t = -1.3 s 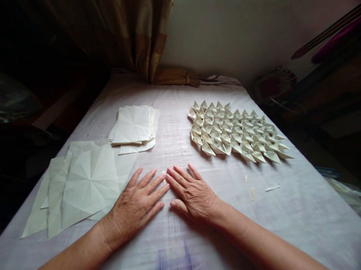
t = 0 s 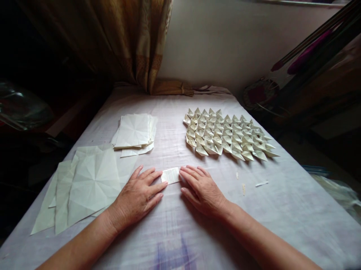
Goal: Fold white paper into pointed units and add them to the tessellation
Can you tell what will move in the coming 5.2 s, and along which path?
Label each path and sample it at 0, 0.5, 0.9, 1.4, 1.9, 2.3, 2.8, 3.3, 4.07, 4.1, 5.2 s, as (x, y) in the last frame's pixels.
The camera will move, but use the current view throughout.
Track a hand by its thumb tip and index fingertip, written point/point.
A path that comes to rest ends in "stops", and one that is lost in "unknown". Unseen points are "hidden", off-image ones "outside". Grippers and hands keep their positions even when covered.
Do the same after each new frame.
left hand: (161, 193)/(169, 185) (166, 183)/(168, 169) (157, 180)/(165, 182) (169, 187)/(170, 186) (169, 187)/(169, 189) (166, 183)/(166, 182) (167, 184)/(172, 180) stops
right hand: (183, 188)/(178, 173) (180, 177)/(179, 168) (181, 180)/(175, 179) (180, 183)/(175, 180) (178, 185)/(174, 184) (178, 179)/(177, 180) (178, 177)/(178, 179) (178, 176)/(179, 179) (183, 174)/(179, 176) (183, 174)/(179, 176) (175, 178)/(178, 177)

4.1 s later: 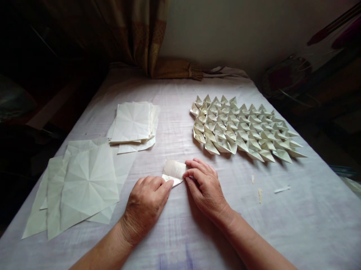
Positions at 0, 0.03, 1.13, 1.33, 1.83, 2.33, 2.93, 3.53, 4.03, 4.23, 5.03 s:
small folded white paper: (173, 173) (173, 173) (173, 172) (173, 172) (171, 175) (171, 176) (172, 171) (175, 173) (173, 171) (173, 170) (175, 180)
left hand: (169, 188)/(173, 183) (170, 188)/(173, 183) (170, 189)/(173, 183) (169, 191)/(175, 182) (163, 203)/(171, 188) (161, 207)/(169, 190) (176, 193)/(175, 187) (169, 190)/(178, 183) (169, 185)/(176, 181) (169, 182)/(175, 180) (168, 202)/(179, 194)
right hand: (188, 176)/(183, 178) (188, 177)/(184, 178) (179, 180)/(182, 179) (179, 180)/(182, 179) (179, 180)/(182, 180) (173, 183)/(181, 179) (194, 180)/(179, 169) (185, 180)/(181, 181) (193, 179)/(179, 173) (195, 180)/(178, 171) (187, 188)/(184, 190)

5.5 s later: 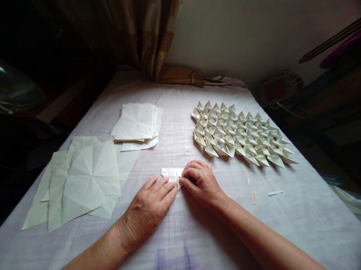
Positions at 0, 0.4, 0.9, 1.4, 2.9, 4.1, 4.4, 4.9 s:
left hand: (170, 197)/(180, 189) (171, 197)/(179, 191) (171, 197)/(178, 191) (173, 196)/(182, 189) (173, 197)/(181, 188) (178, 195)/(180, 190) (178, 186)/(179, 187) (170, 184)/(175, 184)
right hand: (181, 178)/(184, 182) (180, 177)/(183, 181) (180, 176)/(184, 181) (180, 176)/(184, 181) (181, 177)/(181, 178) (189, 171)/(183, 169) (188, 173)/(186, 174) (189, 172)/(182, 170)

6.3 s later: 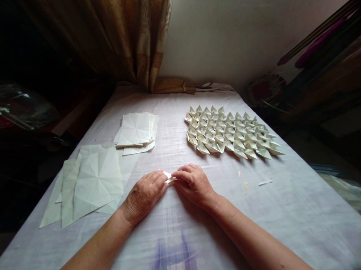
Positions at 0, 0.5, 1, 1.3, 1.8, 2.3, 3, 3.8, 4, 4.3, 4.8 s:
small folded white paper: (169, 178) (162, 180) (162, 180) (162, 179) (161, 179) (163, 180) (165, 182) (167, 167) (167, 172) (167, 176) (169, 173)
left hand: (165, 183)/(169, 178) (155, 192)/(159, 183) (157, 183)/(156, 186) (156, 180)/(153, 184) (155, 181)/(154, 183) (151, 183)/(152, 185) (161, 180)/(165, 175) (162, 169)/(165, 169) (159, 174)/(161, 180) (159, 184)/(161, 184) (158, 175)/(157, 180)
right hand: (175, 180)/(171, 177) (173, 179)/(168, 181) (170, 176)/(171, 180) (169, 173)/(174, 178) (165, 176)/(167, 176) (174, 171)/(174, 172) (176, 170)/(174, 172) (176, 167)/(174, 172) (174, 171)/(175, 175) (177, 180)/(174, 181) (179, 171)/(180, 176)

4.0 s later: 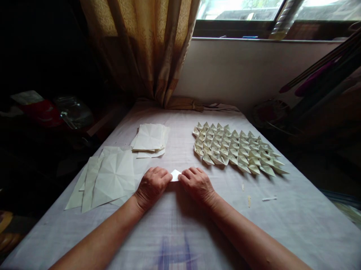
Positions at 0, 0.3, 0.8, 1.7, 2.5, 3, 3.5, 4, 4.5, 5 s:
left hand: (168, 177)/(170, 183) (167, 185)/(169, 186) (167, 178)/(166, 183) (167, 178)/(167, 178) (165, 179)/(164, 182) (169, 183)/(169, 176) (169, 182)/(170, 182) (169, 176)/(171, 180) (167, 171)/(167, 178) (166, 173)/(167, 176)
right hand: (181, 176)/(182, 180) (183, 184)/(180, 185) (186, 177)/(187, 182) (185, 178)/(182, 179) (187, 179)/(190, 181) (187, 178)/(184, 174) (187, 178)/(185, 180) stops

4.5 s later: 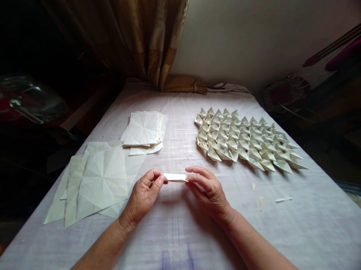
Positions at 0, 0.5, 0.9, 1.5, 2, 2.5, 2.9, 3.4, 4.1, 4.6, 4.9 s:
left hand: (164, 176)/(164, 183) (163, 178)/(164, 180) (168, 183)/(170, 186) (167, 179)/(165, 183) (168, 181)/(166, 185) (166, 181)/(169, 185) (166, 179)/(168, 179) (165, 177)/(162, 168) (173, 182)/(170, 179) (171, 183)/(168, 177) (169, 186)/(171, 187)
right hand: (190, 180)/(186, 181) (189, 181)/(187, 182) (190, 180)/(188, 181) (195, 177)/(189, 172) (191, 177)/(189, 176) (190, 179)/(189, 182) (190, 179)/(190, 181) (189, 178)/(191, 179) (187, 182)/(188, 176) (188, 183)/(188, 177) (191, 183)/(187, 181)

